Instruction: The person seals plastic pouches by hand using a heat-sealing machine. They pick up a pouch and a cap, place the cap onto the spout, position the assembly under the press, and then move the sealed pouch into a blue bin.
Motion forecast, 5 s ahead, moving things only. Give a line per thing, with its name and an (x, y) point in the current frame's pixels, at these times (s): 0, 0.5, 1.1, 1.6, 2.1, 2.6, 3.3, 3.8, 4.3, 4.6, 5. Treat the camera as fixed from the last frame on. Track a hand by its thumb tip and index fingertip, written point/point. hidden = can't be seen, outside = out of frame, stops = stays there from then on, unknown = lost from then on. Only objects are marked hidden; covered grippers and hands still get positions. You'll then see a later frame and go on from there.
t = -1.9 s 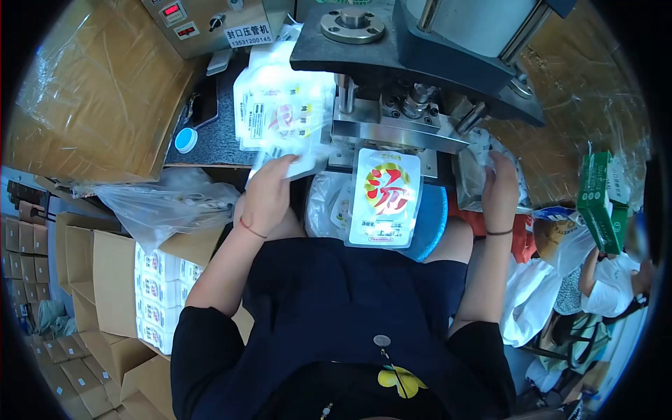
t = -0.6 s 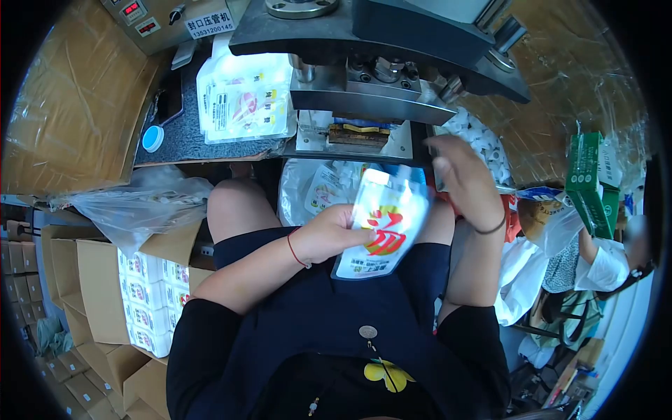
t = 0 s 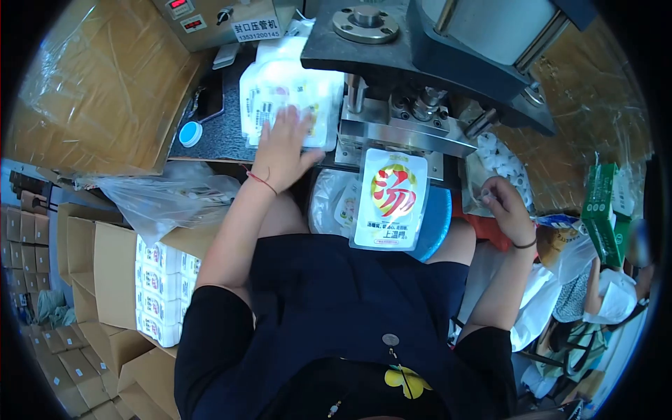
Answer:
white printed pouch: (289, 115) (379, 206) (394, 201) (393, 196) hidden hidden hidden hidden hidden hidden hidden
white printed pouch: hidden (289, 106) (289, 106) (294, 148) (395, 228) (395, 202) (395, 193) hidden hidden hidden hidden
white printed pouch: hidden hidden hidden (286, 100) (286, 100) (286, 100) (331, 174) (403, 246) (410, 244) (389, 197) (389, 198)
white spout cap: (486, 194) (430, 183) hidden hidden hidden hidden hidden hidden hidden hidden hidden
white spout cap: hidden hidden hidden (494, 175) (419, 177) hidden hidden hidden hidden hidden hidden
left hand: (311, 140)/(306, 108) (373, 215)/(368, 211) (394, 198)/(402, 190) (309, 166)/(309, 136) (389, 223)/(385, 225) (390, 197)/(399, 190) (316, 181)/(316, 174) (397, 229)/(401, 237) (403, 247)/(412, 243) (386, 192)/(393, 184) (301, 136)/(303, 107)
right hand: (486, 201)/(487, 191) (433, 186)/(430, 177) (484, 177)/(486, 162) (491, 181)/(498, 168) (426, 180)/(425, 177) (484, 171)/(487, 157) (450, 195)/(448, 189) (435, 195)/(439, 192) (448, 191)/(445, 183) (481, 179)/(479, 165) (495, 178)/(496, 168)

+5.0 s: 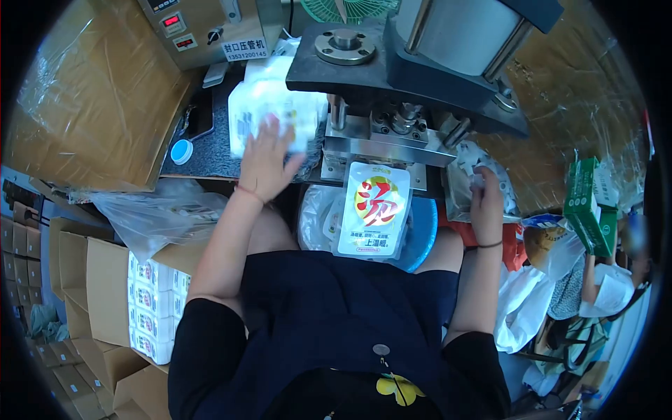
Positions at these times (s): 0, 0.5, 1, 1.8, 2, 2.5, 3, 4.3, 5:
white printed pouch: (273, 123) (368, 220) (380, 220) (375, 211) (375, 211) hidden hidden hidden hidden
white printed pouch: hidden (276, 121) (276, 121) (312, 183) (369, 216) (386, 239) (377, 208) hidden hidden
white printed pouch: hidden hidden hidden (274, 121) (274, 121) (274, 121) (270, 118) (377, 213) (397, 212)
white printed pouch: hidden hidden hidden hidden hidden hidden hidden (271, 119) (361, 205)
white spout cap: (478, 181) (410, 187) (390, 164) hidden hidden hidden hidden hidden hidden
white spout cap: hidden hidden hidden (446, 195) (410, 193) (404, 188) hidden hidden hidden
white spout cap: hidden hidden hidden hidden hidden hidden (468, 177) hidden (408, 170)
left hand: (288, 153)/(289, 125) (362, 224)/(352, 223) (375, 223)/(385, 214) (299, 191)/(305, 187) (355, 221)/(349, 222) (382, 245)/(390, 236) (294, 136)/(281, 110) (373, 206)/(379, 196) (341, 216)/(338, 215)
right hand: (477, 185)/(477, 174) (413, 198)/(410, 186) (468, 183)/(469, 168) (446, 196)/(449, 184) (408, 193)/(407, 191) (458, 177)/(459, 164) (465, 182)/(468, 170) (458, 179)/(466, 158) (418, 203)/(421, 195)

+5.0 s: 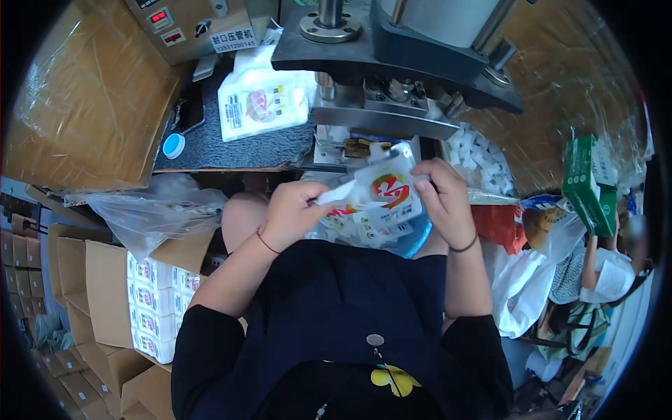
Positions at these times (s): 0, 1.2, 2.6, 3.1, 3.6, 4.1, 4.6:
white printed pouch: (355, 188) (371, 194) hidden hidden hidden hidden hidden
white printed pouch: (264, 106) (273, 147) (372, 200) (371, 195) (371, 195) hidden hidden
white printed pouch: hidden (268, 114) (268, 114) (272, 141) (373, 199) (377, 212) (372, 194)
white spout cap: hidden (481, 163) (377, 143) hidden hidden hidden hidden
white spout cap: hidden hidden hidden (461, 161) (418, 170) (387, 154) hidden
left hand: (336, 200)/(332, 199) (291, 167)/(290, 142) (368, 201)/(375, 195) (292, 165)/(292, 135) (358, 211)/(353, 211) (373, 214)/(383, 205) (285, 134)/(276, 104)
right hand: (413, 183)/(416, 175) (475, 163)/(478, 150) (453, 164)/(452, 152) (461, 167)/(462, 153) (418, 179)/(417, 161) (461, 161)/(459, 146) (460, 163)/(467, 146)

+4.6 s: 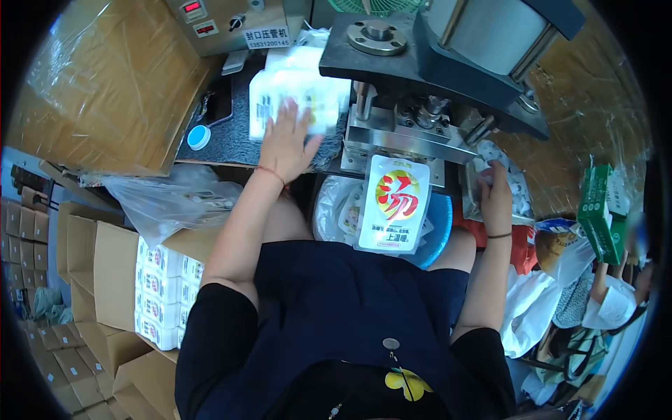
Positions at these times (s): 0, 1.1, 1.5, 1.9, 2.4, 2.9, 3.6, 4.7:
white printed pouch: (294, 113) (397, 220) (393, 210) (393, 210) (393, 210) hidden hidden hidden
white printed pouch: hidden (295, 106) (291, 103) (333, 171) (411, 250) (399, 208) stops
white printed pouch: hidden hidden hidden (295, 105) (295, 105) (295, 105) (361, 188) (413, 246)
white spout cap: (485, 175) (413, 166) hidden hidden hidden hidden hidden hidden
white spout cap: hidden hidden hidden (477, 185) (435, 211) (423, 191) (405, 163) hidden
white spout cap: hidden hidden hidden hidden hidden hidden (448, 193) (446, 210)
left hand: (314, 137)/(308, 106) (395, 219)/(402, 212) (322, 121)/(304, 93) (318, 178)/(320, 178) (403, 242)/(405, 247) (386, 186)/(387, 175) (342, 194)/(337, 193) (403, 251)/(409, 250)
right hand: (481, 180)/(490, 164) (484, 179)/(488, 166) (483, 180)/(488, 167) (480, 191)/(481, 179) (439, 208)/(433, 199) (478, 181)/(481, 168) (456, 189)/(455, 185) (445, 203)/(442, 203)

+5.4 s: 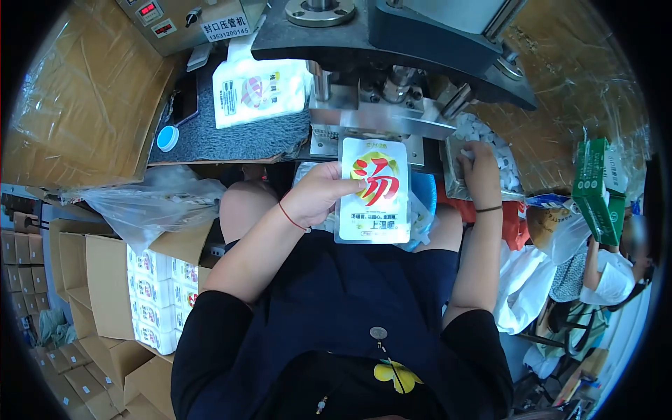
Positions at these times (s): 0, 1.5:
white printed pouch: (258, 93) (367, 191)

